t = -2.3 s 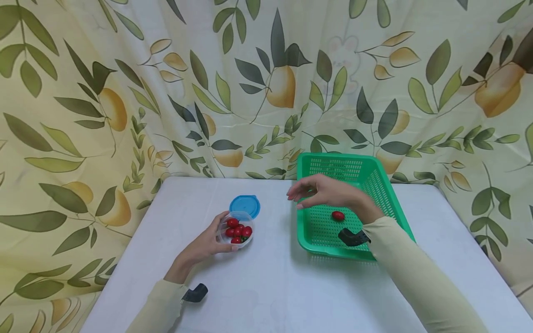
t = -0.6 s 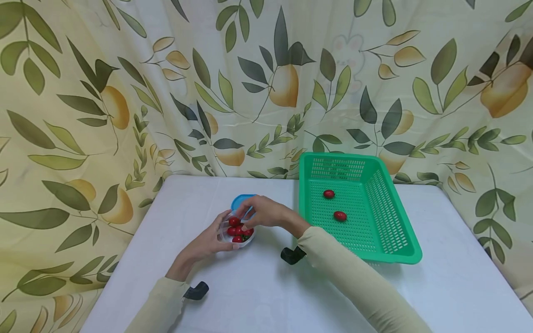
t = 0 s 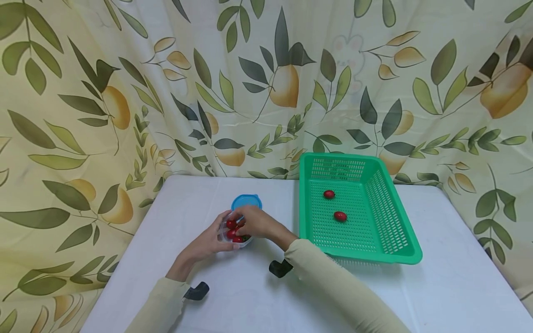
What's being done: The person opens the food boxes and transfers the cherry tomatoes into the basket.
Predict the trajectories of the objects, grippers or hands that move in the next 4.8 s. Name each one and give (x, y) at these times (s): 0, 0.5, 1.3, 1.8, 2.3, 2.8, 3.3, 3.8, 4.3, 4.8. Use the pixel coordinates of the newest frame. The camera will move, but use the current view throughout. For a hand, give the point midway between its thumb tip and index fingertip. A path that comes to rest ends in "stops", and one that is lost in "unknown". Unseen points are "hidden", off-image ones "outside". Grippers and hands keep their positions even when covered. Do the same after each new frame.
red cherry tomato: (232, 224) (229, 226) (228, 227) (227, 224) (227, 222) (236, 217) (246, 214) (255, 213) (274, 205) (293, 201)
right hand: (242, 227) (237, 227) (236, 228) (235, 226) (236, 226) (245, 220) (254, 216) (262, 215) (282, 208) (301, 202)

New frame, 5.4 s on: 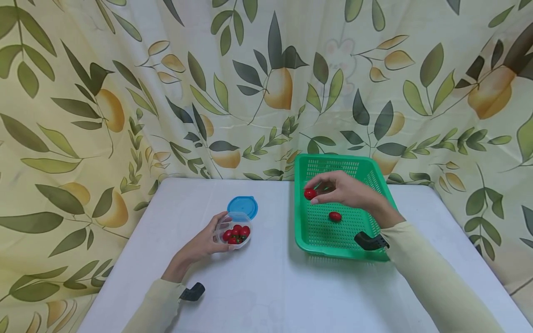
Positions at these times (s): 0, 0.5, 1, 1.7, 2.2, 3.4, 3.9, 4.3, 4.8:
red cherry tomato: (310, 193) (322, 189) (329, 190) (317, 207) stops
right hand: (318, 196) (330, 192) (336, 192) (334, 189) (307, 195) (255, 217) (245, 230) (242, 238) (235, 242)

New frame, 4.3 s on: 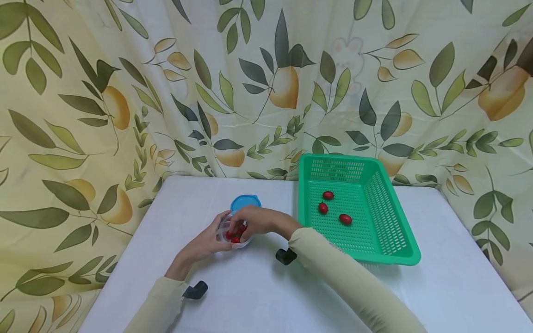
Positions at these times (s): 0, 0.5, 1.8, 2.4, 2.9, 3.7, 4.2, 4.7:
red cherry tomato: (236, 240) (232, 235) (236, 231) (243, 227) (257, 223) (293, 212) (311, 208) (324, 203)
right hand: (245, 238) (238, 241) (240, 231) (252, 228) (267, 224) (304, 212) (322, 208) (335, 204)

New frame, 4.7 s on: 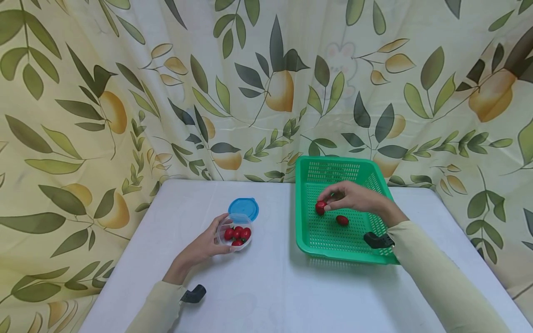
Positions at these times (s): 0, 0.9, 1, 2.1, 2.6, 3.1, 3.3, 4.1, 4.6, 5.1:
red cherry tomato: (321, 204) (318, 228) stops
right hand: (331, 205) (330, 203) (329, 203) (288, 209) (265, 216) (250, 225) (244, 228) (242, 236) (245, 241) (244, 242)

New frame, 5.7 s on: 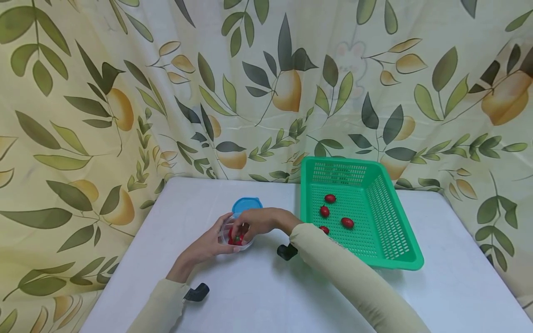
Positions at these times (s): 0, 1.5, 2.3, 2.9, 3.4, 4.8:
red cherry tomato: (236, 233) (276, 222) (321, 220) (322, 249) stops
right hand: (248, 241) (287, 223) (332, 222) (325, 210) (280, 212) (244, 237)

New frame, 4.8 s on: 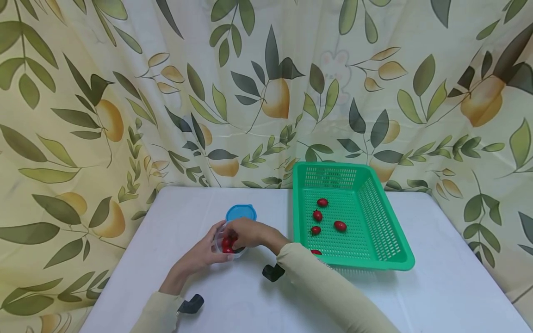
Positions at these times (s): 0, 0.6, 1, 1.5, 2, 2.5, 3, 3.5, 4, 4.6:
red cherry tomato: (227, 243) (227, 243) (227, 243) (227, 244) (227, 243) (226, 242) (229, 238) (234, 231) (249, 227) (277, 220)
right hand: (238, 243) (235, 242) (235, 244) (233, 252) (234, 253) (232, 245) (237, 239) (242, 231) (258, 227) (286, 218)

